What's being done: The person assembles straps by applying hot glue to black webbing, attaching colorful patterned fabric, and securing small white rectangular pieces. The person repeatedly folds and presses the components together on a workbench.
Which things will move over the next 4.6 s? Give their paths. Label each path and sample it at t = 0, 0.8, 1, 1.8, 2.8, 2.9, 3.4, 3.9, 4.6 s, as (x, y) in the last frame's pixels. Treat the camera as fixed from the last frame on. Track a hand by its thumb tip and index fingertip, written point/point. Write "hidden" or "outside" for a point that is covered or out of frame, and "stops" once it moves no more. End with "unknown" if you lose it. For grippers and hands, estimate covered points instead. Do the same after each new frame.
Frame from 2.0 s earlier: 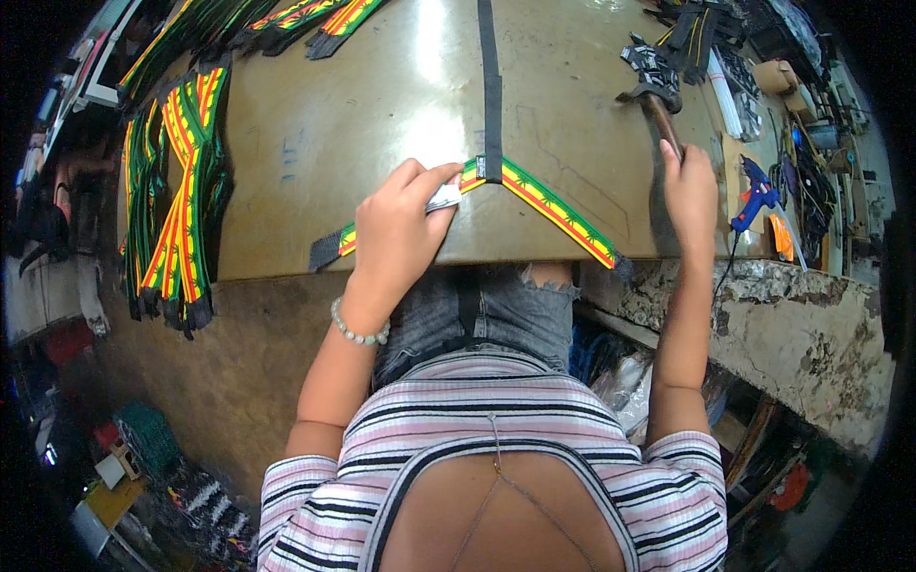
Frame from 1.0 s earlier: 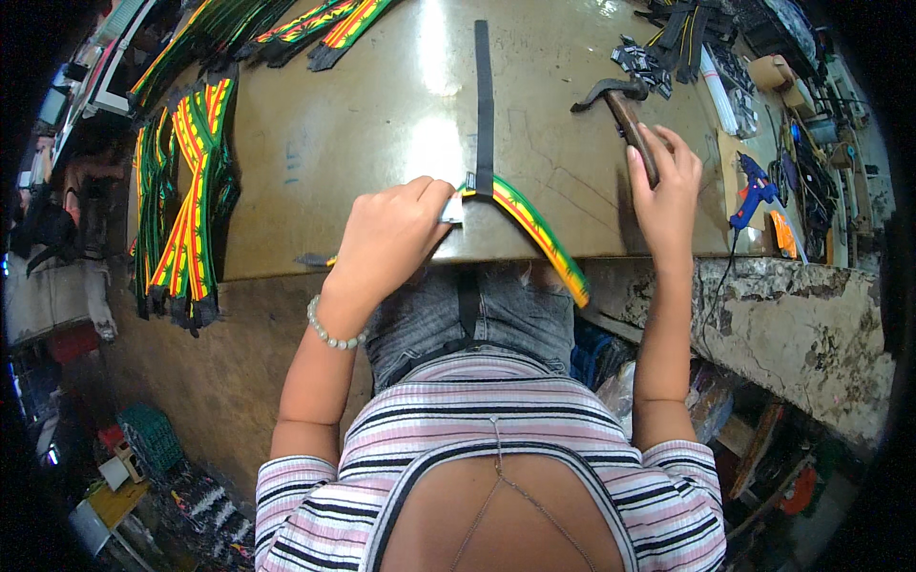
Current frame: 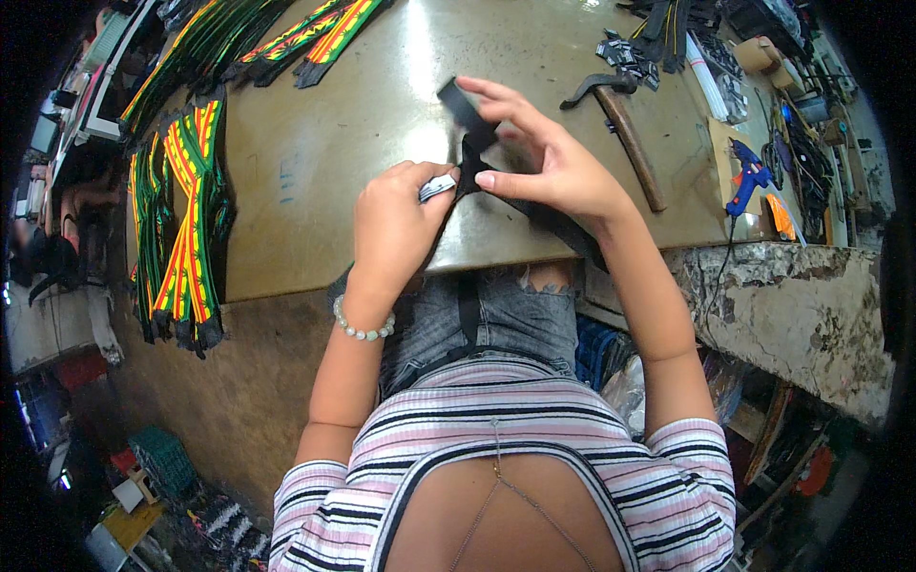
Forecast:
blue hot glue gun: (750, 173) (750, 173) (750, 173) (750, 173) (753, 172) (753, 172) (540, 148) (544, 180) (749, 163)
bunch of white labels: (438, 186) (456, 190) (456, 187) (455, 185) (425, 186) (425, 203) (438, 210) (438, 209) (384, 207)
left hand: (454, 184)/(444, 176) (455, 199)/(463, 166) (454, 197)/(464, 165) (445, 194)/(466, 168) (435, 187)/(437, 159) (432, 205)/(436, 175) (442, 207)/(446, 188) (440, 217)/(444, 187) (367, 175)/(384, 123)
right hand: (488, 177)/(465, 133) (494, 211)/(481, 196) (505, 226)/(486, 217) (641, 198)/(650, 191) (749, 173)/(761, 189) (744, 160)/(746, 168) (544, 163)/(559, 138) (542, 194)/(559, 167) (740, 165)/(750, 191)

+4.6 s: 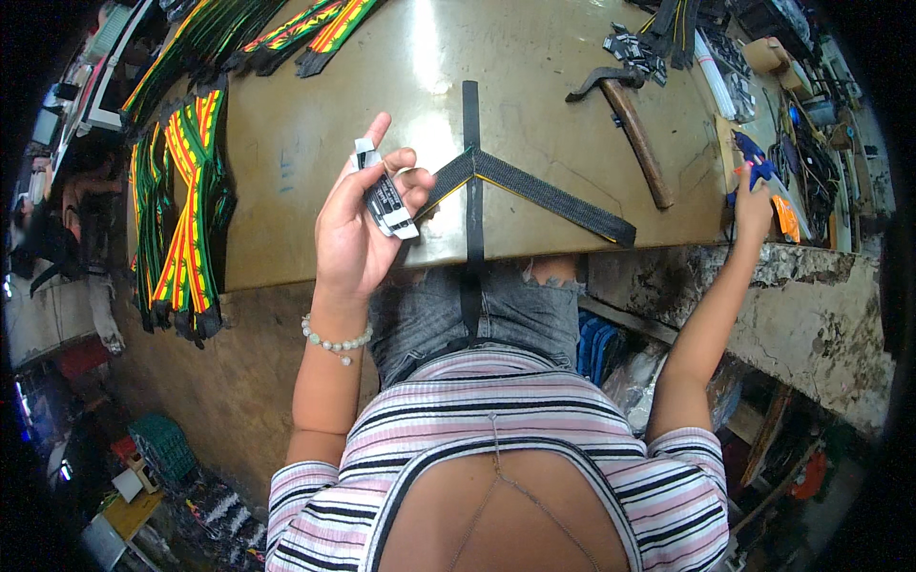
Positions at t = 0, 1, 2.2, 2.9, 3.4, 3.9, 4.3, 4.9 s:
blue hot glue gun: (756, 163) (712, 146) stops
bunch of white labels: (385, 197) (414, 201) (444, 225) (441, 225) (433, 168) (429, 207) (435, 177) (448, 169)
single white label: hidden (499, 201) (512, 215) (501, 211) (479, 166) (477, 166) (479, 164) (486, 166)
left hand: (368, 165)/(387, 112) (467, 201)/(461, 175) (499, 223)/(493, 211) (483, 218)/(476, 216) (465, 164)/(440, 166) (445, 203)/(448, 182) (458, 176)/(447, 165) (469, 169)/(446, 156)
right hand: (746, 165)/(756, 191) (514, 210)/(525, 204) (530, 221)/(518, 203) (509, 210)/(504, 205) (482, 169)/(502, 177) (480, 172)/(500, 177) (481, 171)/(499, 176) (476, 122)/(468, 110)

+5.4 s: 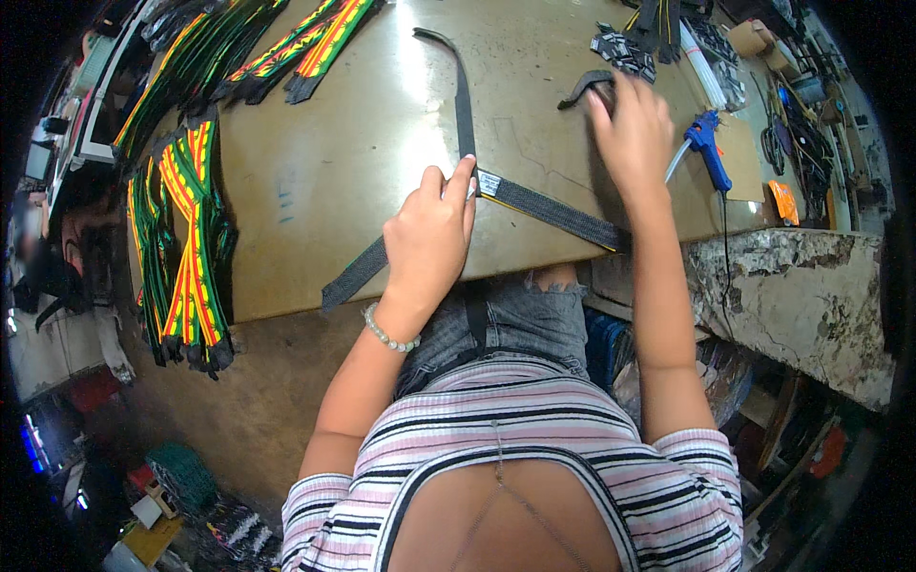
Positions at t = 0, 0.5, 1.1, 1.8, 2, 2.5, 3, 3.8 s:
wooden-handled hammer: (603, 94) (511, 201) (578, 117) (589, 101) stops
blue hot glue gun: (706, 140) (706, 140) (706, 140) (706, 140) (706, 140) (709, 140) (757, 168) (768, 166)
patterned V-strap with black webbing: (475, 179) (460, 185) (473, 183) outside outside hidden hidden hidden
bunch of white labels: (429, 184) (412, 181) (457, 178) (443, 253) (446, 249) (448, 237) (345, 107) (387, 56)
single white label: (488, 183) (488, 183) (488, 183) outside outside hidden hidden hidden
left hand: (467, 194)/(469, 165) (411, 172)/(413, 150) (490, 185)/(449, 174) (452, 232)/(452, 218) (455, 231)/(456, 219) (468, 225)/(467, 206) (371, 90)/(366, 87) (422, 59)/(409, 75)
right hand: (591, 89)/(608, 74) (519, 205)/(541, 199) (571, 130)/(591, 122) outside outside (701, 171)/(716, 147) (741, 188)/(757, 185) (568, 163)/(566, 135)

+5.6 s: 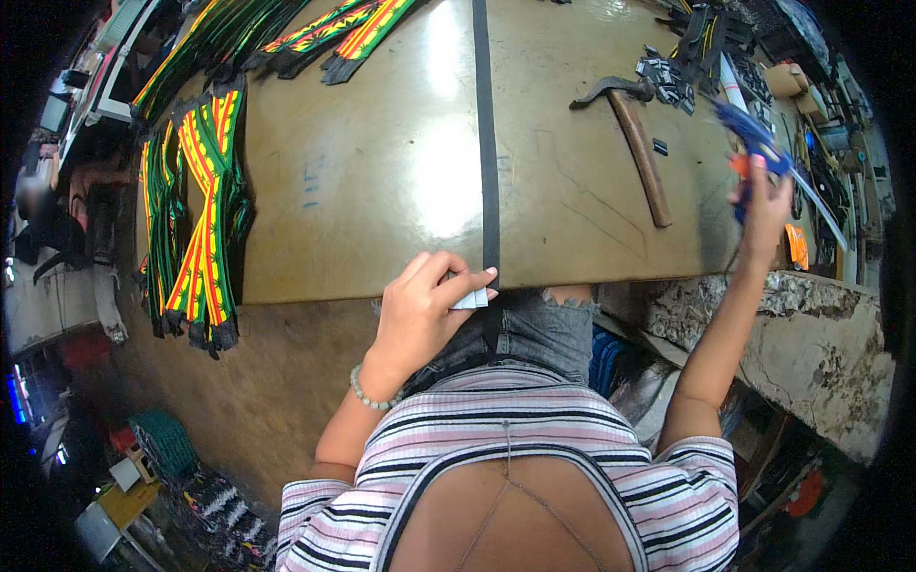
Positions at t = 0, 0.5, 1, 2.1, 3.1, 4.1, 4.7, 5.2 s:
blue hot glue gun: (757, 146) (562, 144) (526, 147) (782, 216) stops
bunch of white labels: (472, 299) (474, 300) (472, 299) (370, 47) (288, 102) (466, 295) (461, 181) (471, 208)
black webbing strip: (488, 154) (484, 154) (486, 140) (501, 168) (501, 168) (491, 175) (490, 172) (500, 192)
green, yellow and red V-strap: (379, 21) (379, 21) (379, 21) outside (548, 120) (492, 150) (488, 155) (500, 180)
left hand: (486, 299)/(489, 274) (487, 298)/(490, 275) (487, 298)/(492, 272) (400, 43)/(374, 37) (357, 72)/(336, 41) (484, 296)/(488, 278) (463, 187)/(474, 161) (475, 212)/(485, 186)
right hand: (749, 167)/(751, 164) (567, 166)/(580, 121) (576, 161)/(553, 126) (496, 59)/(474, 69) (555, 78)/(480, 52) (501, 154)/(504, 141) (502, 180)/(491, 145) (770, 207)/(781, 219)

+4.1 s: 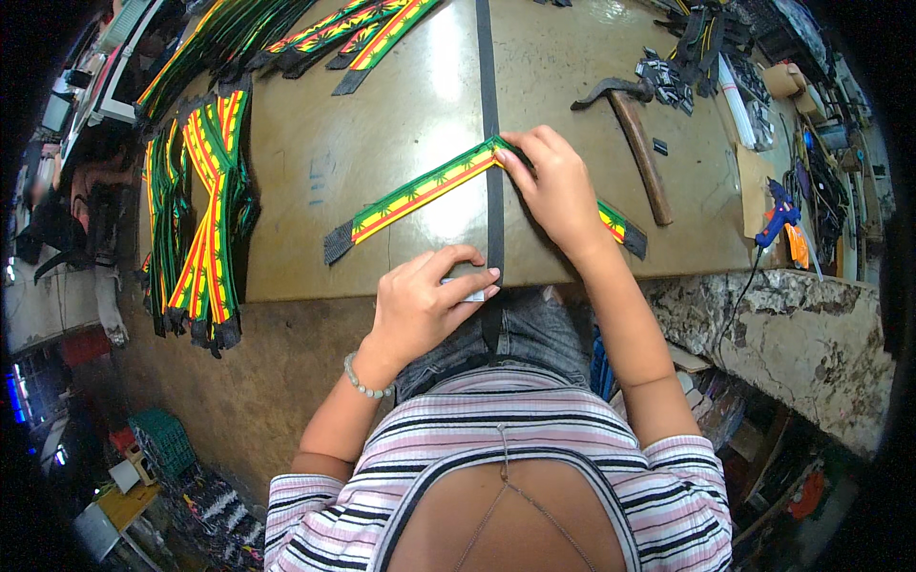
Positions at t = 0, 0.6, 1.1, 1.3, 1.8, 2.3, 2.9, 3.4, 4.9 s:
blue hot glue gun: (780, 212) (780, 212) (783, 208) (780, 177) (580, 156) (578, 168) (682, 164) (777, 212) (777, 212)
bunch of white labels: (469, 293) (465, 180) (475, 207) (472, 209) (475, 208) (473, 207) (468, 206) (471, 220) (485, 305)
black webbing strip: (494, 174) (493, 172) (503, 192) (504, 193) (506, 194) (506, 197) (501, 193) (498, 161) (504, 179)
green, yellow and red V-strap: (495, 149) (492, 153) (504, 178) (502, 179) (500, 177) (502, 179) (509, 179) (515, 184) (515, 206)
small black label: (660, 146) (660, 146) (660, 146) (660, 146) (660, 146) (660, 146) (660, 146) (660, 146) (515, 207)
left hand: (487, 294)/(491, 276) (466, 186)/(477, 161) (478, 211)/(488, 185) (476, 215)/(480, 179) (483, 208)/(482, 179) (481, 208)/(482, 179) (481, 205)/(479, 177) (476, 228)/(481, 186) (485, 307)/(494, 280)
right hand: (503, 154)/(507, 141) (505, 179)/(494, 145) (769, 206)/(781, 218) (770, 172)/(777, 185) (578, 168)/(595, 130) (573, 186)/(592, 144) (695, 183)/(692, 171) (702, 175)/(706, 169) (523, 206)/(524, 194)

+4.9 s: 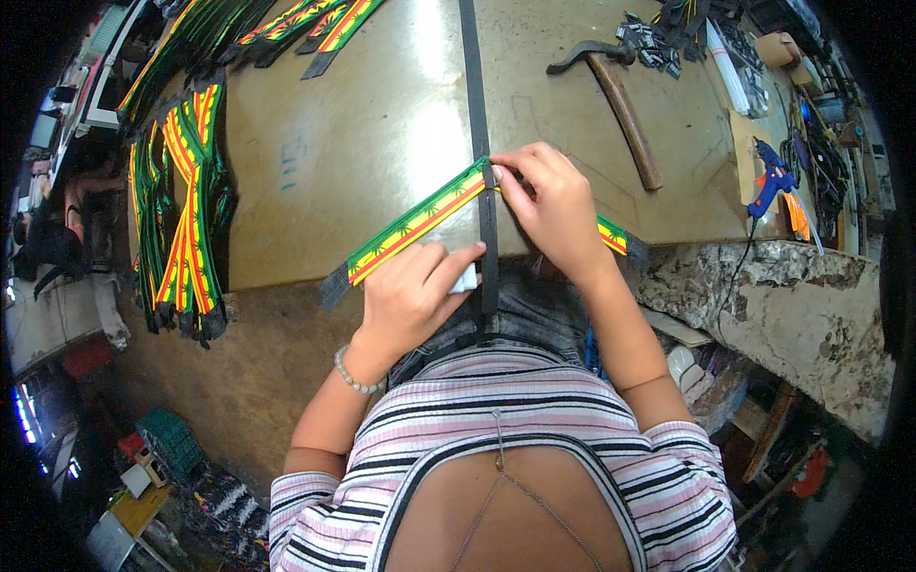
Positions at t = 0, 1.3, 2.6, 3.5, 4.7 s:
wooden-handled hammer: (620, 104) (620, 104) (620, 104) (531, 186) (635, 120)
bunch of white labels: (465, 279) (453, 179) (462, 185) (440, 212) (446, 168)
black webbing strip: (481, 149) (480, 147) (479, 146) (478, 138) (492, 122)
left hand: (467, 282)/(473, 253) (484, 188)/(457, 172) (485, 188)/(480, 157) (451, 207)/(443, 189) (467, 172)/(455, 158)
right hand: (501, 174)/(501, 162) (474, 138)/(487, 133) (538, 193)/(522, 163) (525, 196)/(549, 202) (483, 124)/(459, 102)

